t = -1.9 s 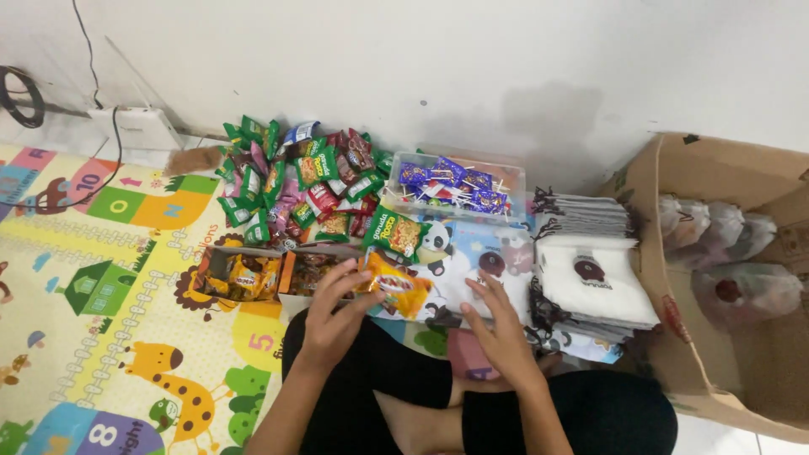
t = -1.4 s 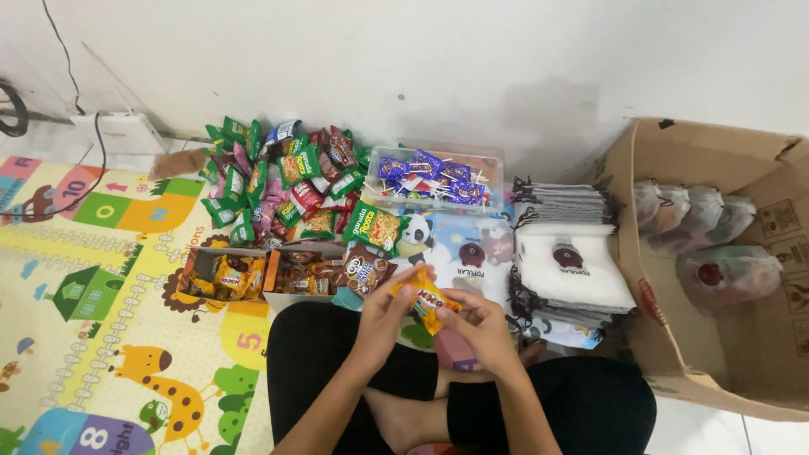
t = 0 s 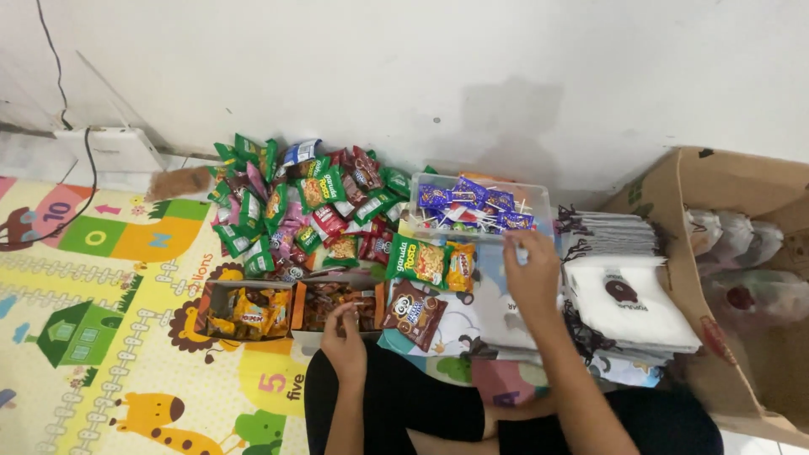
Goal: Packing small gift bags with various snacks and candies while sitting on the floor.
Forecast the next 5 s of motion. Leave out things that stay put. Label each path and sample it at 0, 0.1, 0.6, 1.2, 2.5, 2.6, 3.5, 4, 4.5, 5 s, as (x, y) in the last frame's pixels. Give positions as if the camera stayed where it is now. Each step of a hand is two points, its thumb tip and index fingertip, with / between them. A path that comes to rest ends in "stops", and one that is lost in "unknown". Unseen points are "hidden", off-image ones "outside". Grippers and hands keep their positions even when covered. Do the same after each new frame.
green Garuda Rosta snack packet: (418, 262) (418, 262) (418, 262) (418, 262) (418, 262) (418, 262) (400, 258) (527, 419) (532, 417) (526, 388)
red lollipop: hidden hidden hidden (482, 184) (452, 311) stops
left hand: (349, 315)/(352, 305) (350, 315)/(353, 304) (348, 310)/(353, 303) (353, 311)/(356, 302) (396, 320)/(380, 312) (393, 322)/(377, 312) (368, 250)/(370, 248) (529, 413)/(538, 396) (504, 353)/(508, 341) (502, 343)/(501, 341)
right hand: (508, 244)/(505, 235) (514, 227)/(515, 220) (487, 214)/(482, 211) (493, 195)/(486, 186) (494, 342)/(494, 332) (500, 339)/(499, 327) (524, 352)/(523, 343) (536, 451)/(541, 383) (556, 432)/(547, 423) (550, 404)/(541, 394)

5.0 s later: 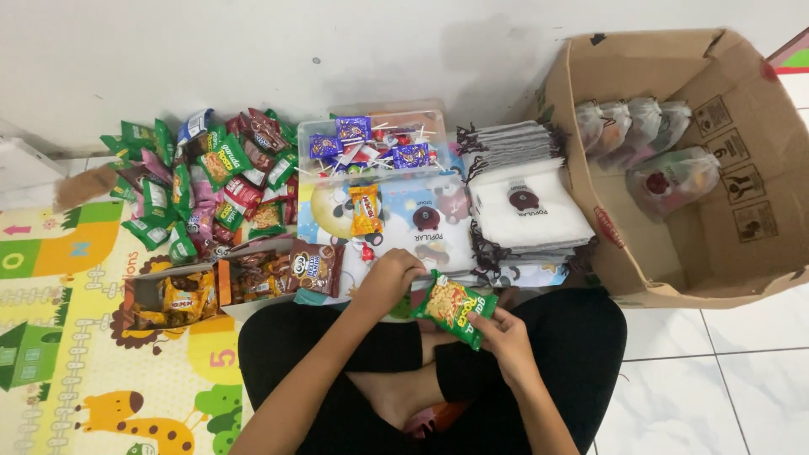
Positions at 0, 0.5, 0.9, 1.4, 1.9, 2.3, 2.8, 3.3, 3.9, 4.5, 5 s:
green Garuda Rosta snack packet: (455, 308) (459, 307) (458, 314) (459, 329) (454, 335) (470, 317) (474, 318) (470, 295) (439, 246) (419, 267) (438, 246)
translucent drawstring bag with bear print: (427, 233) (427, 233) (427, 233) (427, 233) (427, 233) (427, 233) (428, 230) (429, 242) (453, 259) (441, 292) (445, 284)
left hand: (421, 272)/(421, 271) (434, 279)/(440, 276) (427, 280)/(430, 279) (438, 292)/(425, 287) (430, 290)/(434, 305) (418, 266)/(434, 266) (424, 275)/(425, 271) (438, 278)/(438, 270) (469, 335)/(470, 322) (364, 264)/(369, 251) (397, 286)/(387, 268)
right hand: (472, 317)/(468, 310) (477, 320)/(476, 310) (473, 333)/(471, 316) (476, 340)/(477, 322) (475, 341)/(464, 321) (492, 333)/(485, 317) (495, 332)/(487, 325) (492, 310)/(480, 303) (474, 295)/(464, 287) (478, 290)/(474, 274) (505, 318)/(503, 293)

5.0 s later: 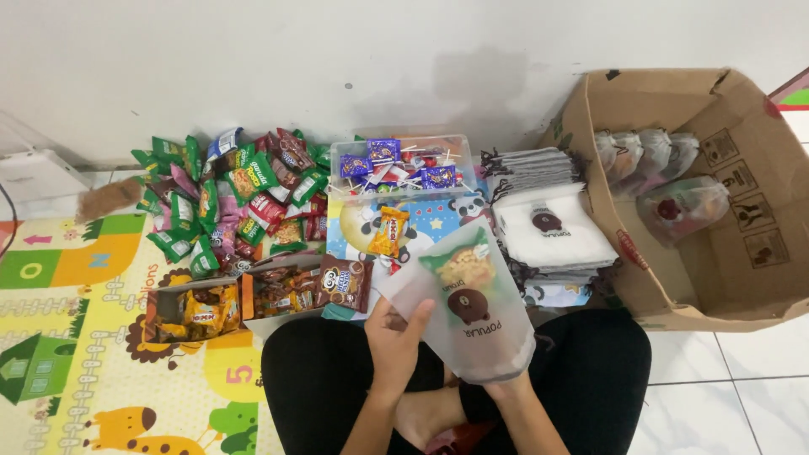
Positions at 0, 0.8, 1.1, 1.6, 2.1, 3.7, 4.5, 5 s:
green Garuda Rosta snack packet: (461, 269) (470, 262) (469, 269) (467, 247) stops
brown panda snack packet: (345, 283) (345, 283) (345, 283) (345, 283) (345, 283) (468, 341) (475, 334) (437, 284)
translucent drawstring bag with bear print: (466, 307) (470, 295) (465, 294) (462, 289) (457, 275) (461, 268) (457, 270) (449, 268)
left hand: (428, 307)/(417, 289) (444, 309)/(426, 286) (435, 300)/(426, 304) (460, 354)/(462, 324) (420, 327)/(433, 296) (454, 324)/(456, 311) (444, 325)/(448, 309) (442, 330)/(450, 302)
right hand: (522, 343)/(520, 317) (492, 336)/(502, 294) (492, 350)/(490, 324) (485, 353)/(480, 326) (491, 328)/(495, 324) (482, 330)/(478, 315) (487, 337)/(486, 332) (468, 316)/(459, 311)

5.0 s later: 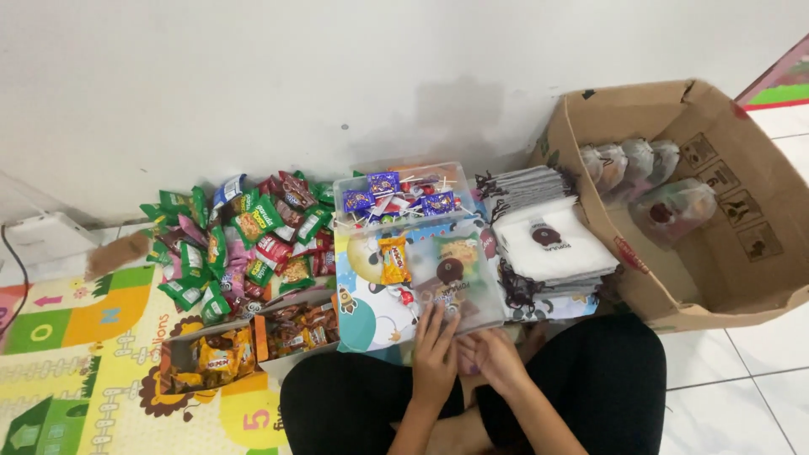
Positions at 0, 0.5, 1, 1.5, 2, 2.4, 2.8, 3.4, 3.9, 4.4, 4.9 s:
green Garuda Rosta snack packet: (460, 258) (460, 258) (460, 258) (460, 258) (460, 258) (474, 243) (469, 245) (467, 250) stops
brown panda snack packet: (444, 300) (441, 282) (444, 280) (445, 270) (445, 268) (446, 267) (441, 271) (442, 277) stops
translucent drawstring bag with bear print: (454, 282) (452, 286) (464, 289) (471, 280) (468, 275) (466, 277) (465, 277) (465, 281) (468, 283) (478, 283) (467, 281)
left hand: (454, 343)/(459, 314) (458, 343)/(460, 312) (484, 324)/(469, 291) (494, 301)/(469, 263) (493, 332)/(487, 303) (439, 235)/(435, 230) (433, 232)/(429, 232) (442, 223)/(431, 239) (445, 223)/(438, 232) (475, 256)/(457, 228) (484, 342)/(478, 320)
right hand: (477, 328)/(468, 324) (487, 321)/(470, 311) (492, 308)/(478, 291) (503, 301)/(485, 291) (502, 292)/(470, 281) (509, 326)/(490, 291) (512, 299)/(493, 282) (515, 294)/(493, 284) (523, 291)/(499, 282) (512, 299)/(491, 289) (506, 303)/(485, 288)

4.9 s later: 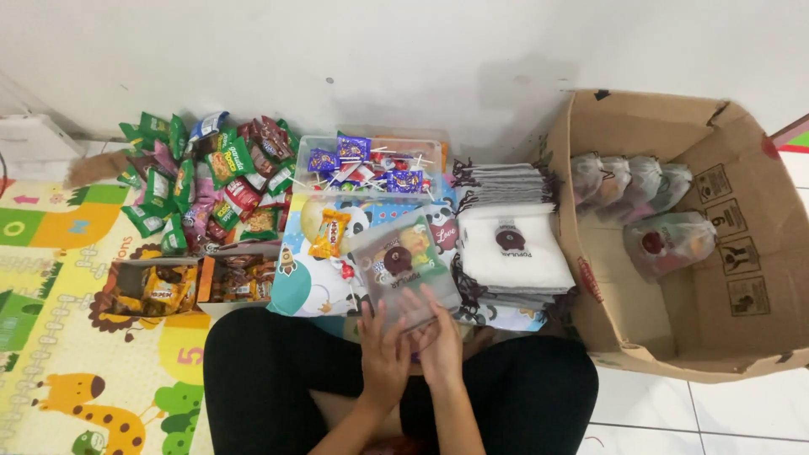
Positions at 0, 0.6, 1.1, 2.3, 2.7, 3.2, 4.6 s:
green Garuda Rosta snack packet: (418, 246) (397, 247) stops
brown panda snack packet: (383, 267) (366, 254) stops
red lollipop: (348, 272) (348, 272) (348, 272) (348, 272) (346, 272) (375, 283) (429, 274)
translucent drawstring bag with bear print: (404, 274) (396, 269) (388, 266) (385, 265) (388, 264) (382, 262) (395, 265)
left hand: (407, 339)/(403, 316) (357, 318)/(370, 293) (358, 313)/(370, 299) (369, 311)/(372, 308) (368, 307)/(369, 306) (366, 307)/(370, 309) (380, 323)/(383, 311)
right hand: (436, 307)/(423, 285) (433, 316)/(420, 288) (419, 316)/(403, 307) (367, 302)/(374, 273) (334, 296)/(336, 274) (357, 300)/(358, 278) (431, 303)/(426, 290)

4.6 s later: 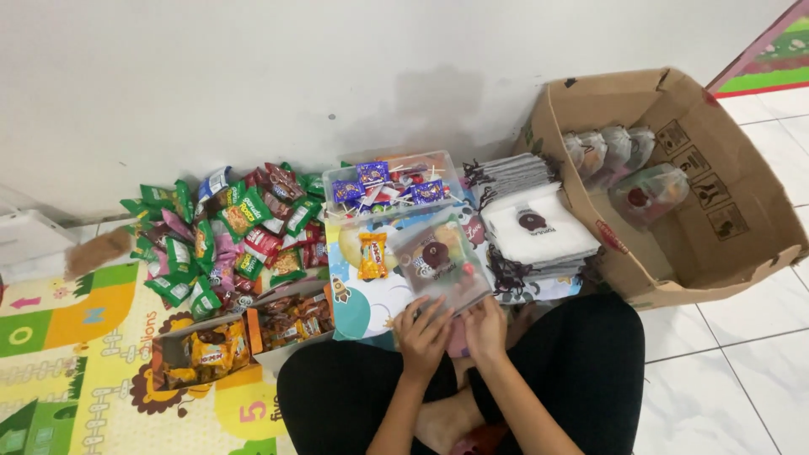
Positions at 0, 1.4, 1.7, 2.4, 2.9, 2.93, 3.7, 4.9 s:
yellow snack packet: (373, 255) (373, 255) (373, 255) (373, 255) (380, 277) (384, 279) (452, 320) (431, 278)
red lollipop: (469, 269) (460, 277) (467, 285) hidden hidden hidden hidden hidden
left hand: (450, 321)/(451, 308) (447, 321)/(451, 307) (439, 325)/(434, 297) (441, 320)/(435, 309) (439, 312)/(437, 316) (440, 313)/(438, 316) (438, 310)/(450, 297) (432, 318)/(438, 302)
right hand: (482, 293)/(473, 283) (479, 292)/(463, 275) (483, 316)/(474, 284) (389, 257)/(395, 258) (382, 293)/(378, 260) (386, 295)/(384, 262) (466, 317)/(470, 303) (488, 285)/(486, 301)

